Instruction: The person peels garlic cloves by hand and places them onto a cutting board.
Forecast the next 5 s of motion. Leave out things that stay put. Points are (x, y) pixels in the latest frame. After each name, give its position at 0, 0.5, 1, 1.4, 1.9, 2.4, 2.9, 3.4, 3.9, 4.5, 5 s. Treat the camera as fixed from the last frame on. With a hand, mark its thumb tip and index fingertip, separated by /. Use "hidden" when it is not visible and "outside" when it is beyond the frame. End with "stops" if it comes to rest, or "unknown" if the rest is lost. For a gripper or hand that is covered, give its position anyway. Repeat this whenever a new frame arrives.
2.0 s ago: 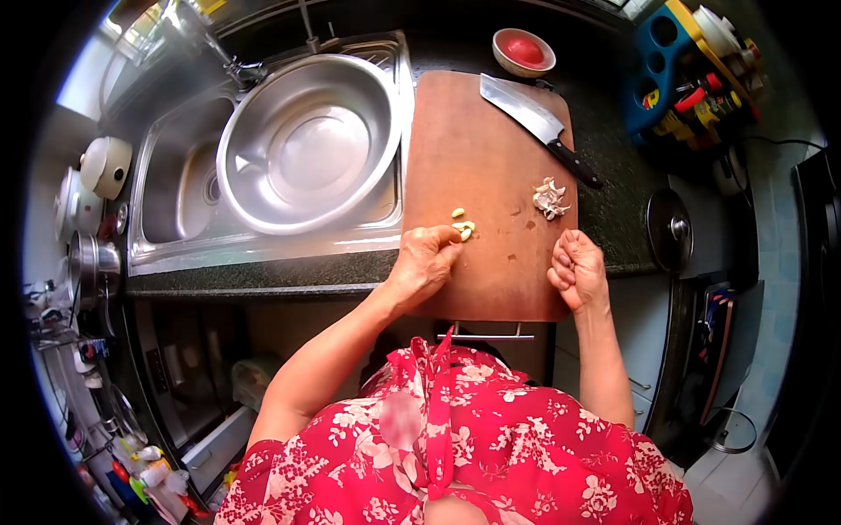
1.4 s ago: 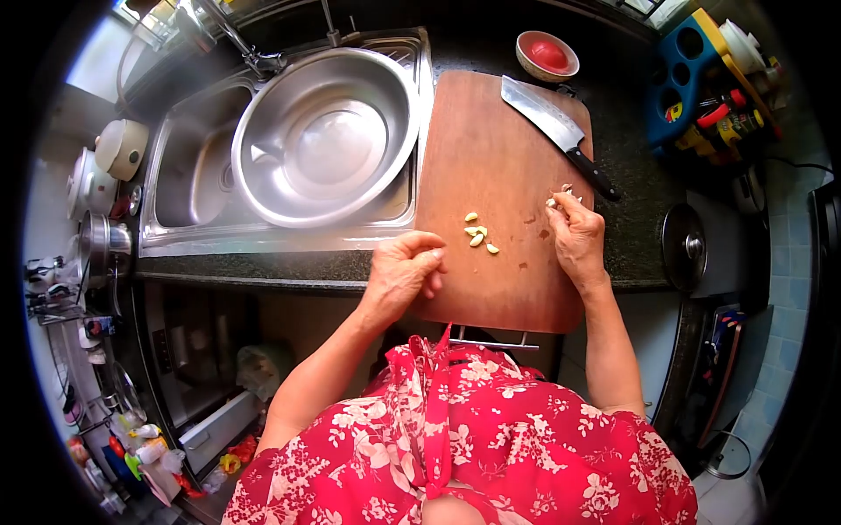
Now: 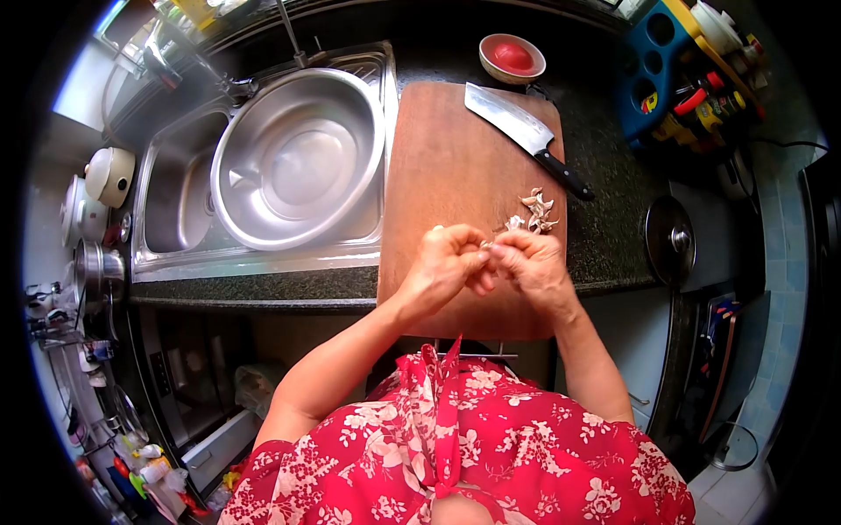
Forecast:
garlic clove: (486, 244) (316, 334) (220, 384) (182, 404) (182, 417) (193, 431) (195, 440) (197, 448) (199, 455) (157, 416) (135, 379)
left hand: (486, 251)/(490, 250) (323, 308)/(325, 314) (186, 386)/(189, 390) (182, 408)/(184, 405) (180, 419)/(183, 416) (193, 433)/(195, 431) (251, 464)/(251, 461) (257, 459)/(257, 457) (201, 460)/(201, 457) (156, 418)/(158, 417) (133, 383)/(136, 383)
right hand: (496, 249)/(492, 252) (335, 296)/(341, 306) (190, 374)/(195, 381) (179, 401)/(182, 405) (172, 380)/(172, 381) (193, 396)/(201, 398) (246, 384)/(248, 382) (258, 390)/(254, 390) (197, 452)/(198, 452) (155, 415)/(159, 417) (136, 377)/(140, 379)

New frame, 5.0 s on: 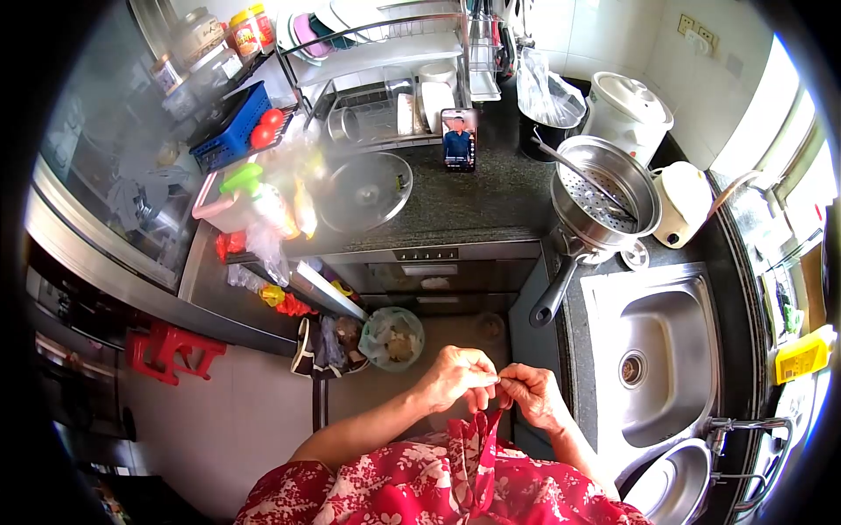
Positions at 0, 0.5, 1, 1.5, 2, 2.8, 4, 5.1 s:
garlic clove: (499, 378) (481, 364) (454, 353) (442, 361) (444, 364) (443, 368) (458, 367) (458, 377)
left hand: (495, 376)/(493, 379) (476, 360)/(475, 364) (449, 353)/(453, 356) (438, 355)/(439, 361) (442, 354)/(444, 360) unknown
right hand: (504, 381)/(499, 386) (487, 364)/(480, 369) (460, 357)/(455, 360) (449, 370)/(449, 365) (450, 370)/(447, 369) (451, 376)/(448, 372) (469, 366)/(461, 374) (465, 378)/(457, 381)

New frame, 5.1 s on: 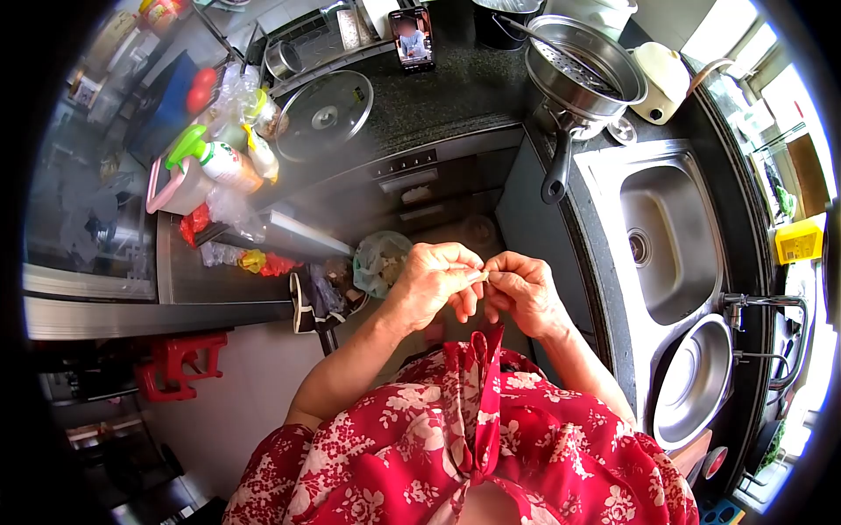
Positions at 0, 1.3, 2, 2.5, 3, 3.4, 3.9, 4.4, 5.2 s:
garlic clove: (485, 274) (475, 270) (494, 262) (487, 263) (486, 271) (485, 265) (479, 257) stops
left hand: (478, 268)/(483, 273) (478, 274)/(486, 271) (486, 263)/(494, 259) (482, 261)/(488, 260) (482, 269)/(490, 271) (480, 257)/(484, 257) (477, 255)/(481, 253) (475, 252)/(478, 254) (470, 249)/(472, 251)
right hand: (493, 273)/(484, 280) (481, 268)/(482, 270) (505, 254)/(502, 262) (493, 269)/(490, 274) (491, 270)/(488, 276) (495, 260)/(491, 269) (483, 263)/(480, 267) (487, 261)/(485, 269) (480, 260)/(480, 267)

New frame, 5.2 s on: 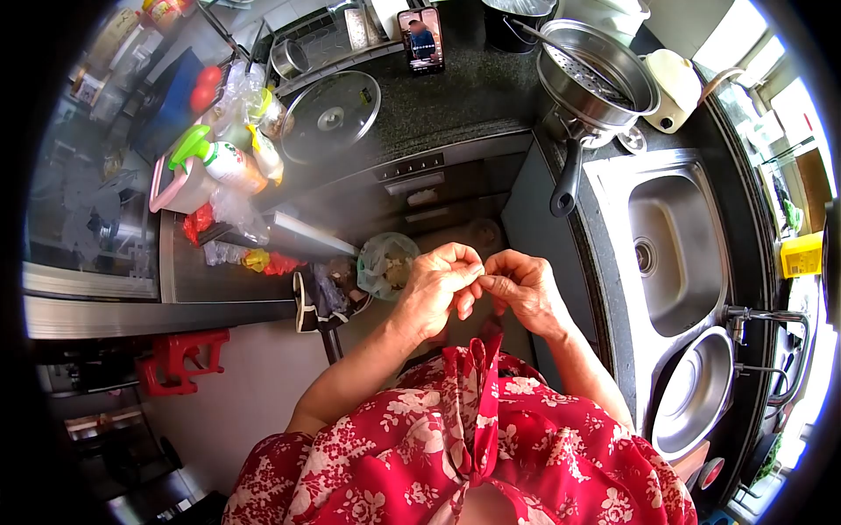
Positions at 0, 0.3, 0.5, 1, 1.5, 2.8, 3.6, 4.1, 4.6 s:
garlic clove: (481, 272) (481, 268) (479, 269) (482, 271) (472, 278) (572, 396) (641, 507) hidden hidden
left hand: (477, 262)/(479, 264) (474, 262)/(476, 264) (472, 263)/(475, 264) (473, 265)/(479, 263) (463, 269)/(468, 268) (573, 399)/(579, 390) (640, 507)/(643, 504) (653, 506)/(650, 506) outside
right hand: (486, 274)/(486, 280) (485, 272)/(487, 280) (485, 273)/(483, 279) (490, 275)/(485, 280) (478, 282)/(475, 279) (579, 433)/(572, 427) (645, 519)/(643, 520) (644, 518)/(642, 518) outside/(650, 524)

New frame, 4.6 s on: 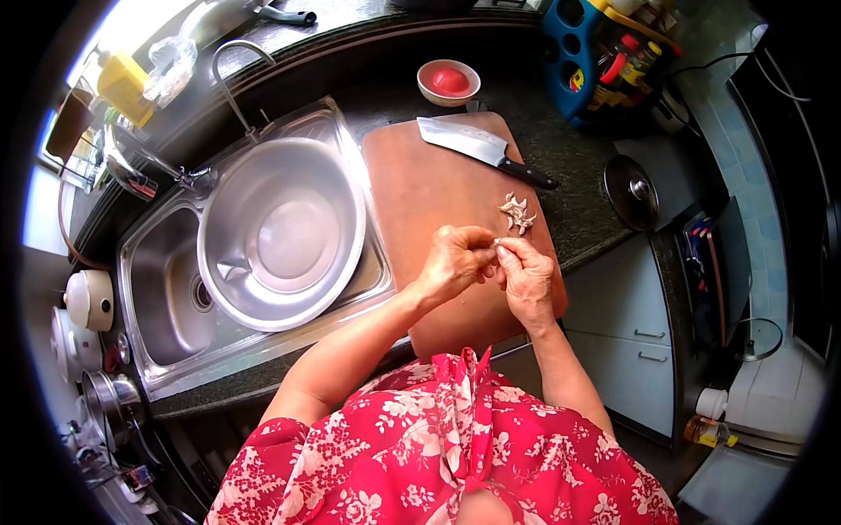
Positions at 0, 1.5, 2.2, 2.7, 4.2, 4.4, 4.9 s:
left hand: (496, 250)/(500, 246) (491, 233)/(493, 235) (502, 234)/(502, 236) (500, 230)/(500, 234) (506, 235)/(507, 244) stops
right hand: (500, 250)/(494, 246) (500, 233)/(494, 239) (511, 236)/(508, 243) (507, 242)/(501, 240) (520, 250)/(515, 254) (520, 249)/(515, 250) (513, 249)/(506, 250)

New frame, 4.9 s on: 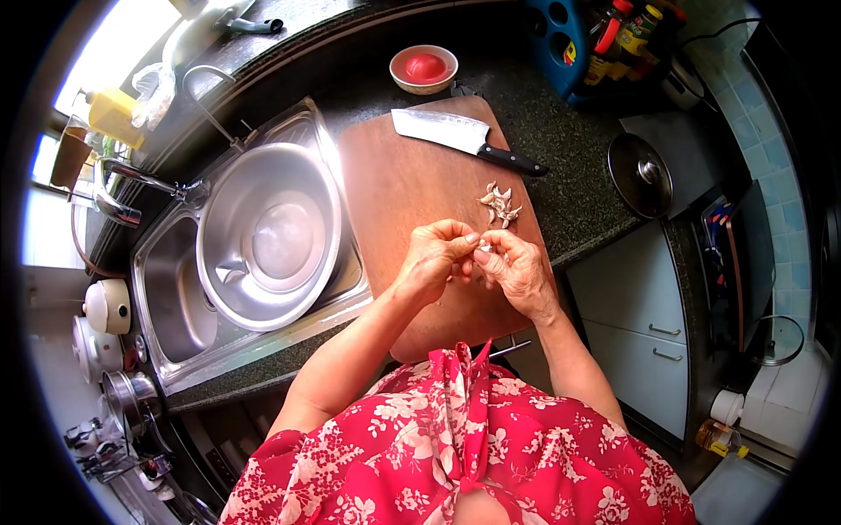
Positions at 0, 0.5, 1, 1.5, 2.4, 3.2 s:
left hand: (476, 234)/(476, 240) (478, 238)/(477, 243) (482, 235)/(484, 245) (469, 230)/(481, 234) (481, 241)/(478, 237) (458, 266)/(453, 265)
right hand: (482, 250)/(476, 250) (489, 252)/(479, 252) (489, 245)/(483, 250) (503, 235)/(499, 239) (488, 242)/(487, 247) (454, 260)/(461, 269)

